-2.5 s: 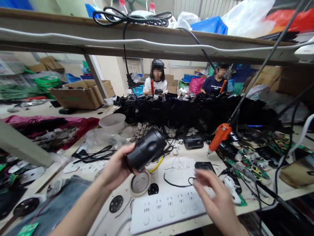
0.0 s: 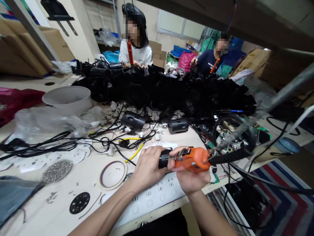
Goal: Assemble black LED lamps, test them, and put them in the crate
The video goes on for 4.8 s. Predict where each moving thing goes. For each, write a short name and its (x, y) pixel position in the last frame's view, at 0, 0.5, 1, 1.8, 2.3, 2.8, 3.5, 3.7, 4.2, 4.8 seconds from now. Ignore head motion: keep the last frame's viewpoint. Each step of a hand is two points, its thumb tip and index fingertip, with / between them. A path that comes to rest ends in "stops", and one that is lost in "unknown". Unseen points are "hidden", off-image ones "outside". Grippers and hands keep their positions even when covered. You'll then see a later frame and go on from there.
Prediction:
black LED lamp body: (165, 159) (165, 158) (164, 157) (166, 161) (163, 163) (152, 167) (155, 164) (154, 165) (159, 163) (157, 159)
black curved lamp cover: (166, 156) (165, 155) (165, 154) (166, 158) (164, 161) (152, 165) (154, 161) (153, 161) (158, 159) (157, 155)
orange electric screwdriver: (192, 160) (191, 160) (187, 157) (185, 138) (203, 141) (156, 145) (175, 169) (169, 171) (206, 148) (209, 121)
left hand: (166, 163)/(166, 151) (166, 164)/(164, 151) (167, 162)/(164, 152) (169, 168)/(165, 152) (163, 175)/(161, 150) (153, 177)/(150, 154) (153, 173)/(152, 157) (153, 173)/(152, 158) (157, 173)/(152, 160) (155, 172)/(148, 156)
right hand: (206, 161)/(176, 155) (204, 166)/(172, 158) (200, 158)/(172, 151) (201, 138)/(176, 135) (219, 143)/(182, 136) (175, 143)/(151, 143) (199, 175)/(159, 166) (182, 170)/(154, 165) (222, 147)/(187, 138) (190, 140)/(195, 130)

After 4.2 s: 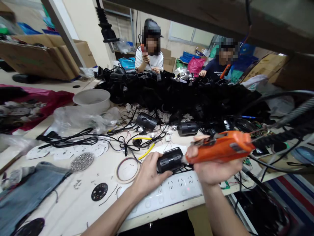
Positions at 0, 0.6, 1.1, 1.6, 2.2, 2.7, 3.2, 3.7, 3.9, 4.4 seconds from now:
black LED lamp body: (170, 162) (168, 158) (165, 158) (166, 159) (166, 158) (167, 159) (166, 157) stops
black curved lamp cover: (170, 158) (168, 154) (165, 155) (166, 154) (166, 155) (167, 155) (187, 125) (172, 121) stops
orange electric screwdriver: (219, 147) (222, 128) stops
left hand: (168, 172)/(163, 159) (166, 170)/(159, 155) (159, 169)/(159, 154) (160, 170)/(158, 152) (162, 169)/(158, 153) (162, 170)/(159, 154) (165, 169)/(159, 153) (165, 169)/(158, 152) (167, 166)/(158, 150) (171, 163)/(160, 147)
right hand: (235, 148)/(201, 138) (202, 141)/(207, 133) (160, 169)/(169, 144) (160, 167)/(168, 144) (161, 166)/(168, 144) (164, 166)/(170, 146) (178, 135)/(190, 118) (177, 131)/(177, 124) (182, 147)/(179, 147) (178, 157)/(172, 155)

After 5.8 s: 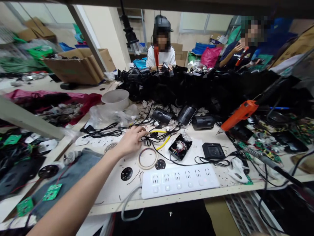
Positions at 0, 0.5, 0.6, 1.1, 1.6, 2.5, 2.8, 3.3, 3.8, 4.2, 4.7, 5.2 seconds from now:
black LED lamp body: (180, 147) (180, 147) (180, 147) (180, 147) (186, 149) (184, 151) (185, 151) (184, 150) (184, 149) (179, 165) (211, 231) (217, 218)
black power cord with plug: (147, 140) (153, 134) (159, 134) (189, 158) (215, 152) (212, 155) (211, 156) (211, 156) (213, 156) (212, 155) (187, 163) (187, 163)
left hand: (139, 139)/(149, 133) (148, 135)/(148, 134) (153, 136)/(152, 135) (186, 173)/(185, 165) (181, 161)/(177, 144) (182, 161)/(178, 145) (180, 149)/(177, 143) (182, 143)/(178, 143) (185, 143)/(181, 145) (178, 154)/(179, 151) (216, 220)/(215, 217) (212, 214)/(217, 211)

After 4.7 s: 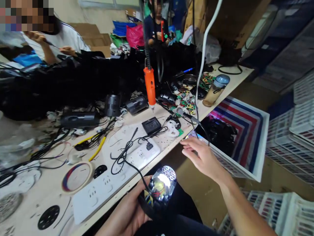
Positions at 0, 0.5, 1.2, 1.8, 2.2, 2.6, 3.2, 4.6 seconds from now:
black LED lamp body: (158, 191) (170, 175) (167, 179) (166, 179) (166, 180) (165, 180) (164, 185) (129, 197)
left hand: (155, 182)/(159, 179) (164, 175)/(167, 171) (162, 173)/(167, 178) (159, 173)/(166, 178) (162, 174)/(166, 178) (161, 175)/(165, 177) (161, 176)/(166, 181) (118, 192)/(130, 176)
right hand: (184, 149)/(179, 144) (179, 175)/(176, 177) (177, 180)/(178, 184) (175, 179)/(176, 185) (176, 180)/(176, 186) (176, 180)/(176, 187) (175, 183)/(176, 190) (150, 172)/(144, 177)

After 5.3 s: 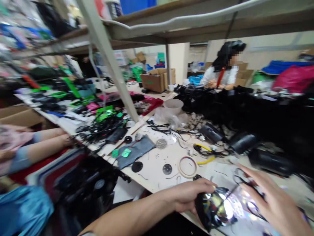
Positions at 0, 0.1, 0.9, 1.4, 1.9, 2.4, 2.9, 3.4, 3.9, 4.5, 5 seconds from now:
black LED lamp body: (218, 207) (214, 192) (209, 156) (217, 167) (216, 159) (207, 157) (203, 159) (201, 159) (203, 160) (204, 162) (203, 162)
black power cord with plug: (250, 190) (249, 191) (241, 198) (236, 202) (249, 202) (242, 197) (232, 201) (228, 200) stops
left hand: (215, 190)/(216, 188) (212, 178)/(211, 176) (202, 149)/(207, 151) (218, 161)/(216, 156) (208, 154)/(212, 152) (199, 152)/(202, 145) (194, 154)/(197, 147) (192, 152)/(194, 145) (193, 151)/(204, 154) (196, 154)/(204, 154) (202, 150)/(207, 153)

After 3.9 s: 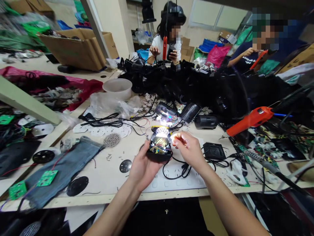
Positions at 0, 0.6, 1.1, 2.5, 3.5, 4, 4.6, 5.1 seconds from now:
black LED lamp body: (160, 144) (162, 146) (161, 147) (166, 143) (167, 146) (166, 145) (164, 146) (167, 151)
left hand: (149, 139)/(161, 138) (153, 140)/(162, 137) (158, 135)/(164, 136) (160, 131)/(169, 133) (164, 137)/(165, 136) (161, 134)/(166, 136) (158, 140)/(162, 137) (162, 143)/(167, 142)
right hand: (176, 140)/(174, 143) (173, 140)/(169, 140) (171, 143)/(169, 145) (180, 141)/(175, 143) (176, 142)/(177, 148) (178, 141)/(174, 145) (177, 146)/(174, 153) (179, 149)/(178, 155)

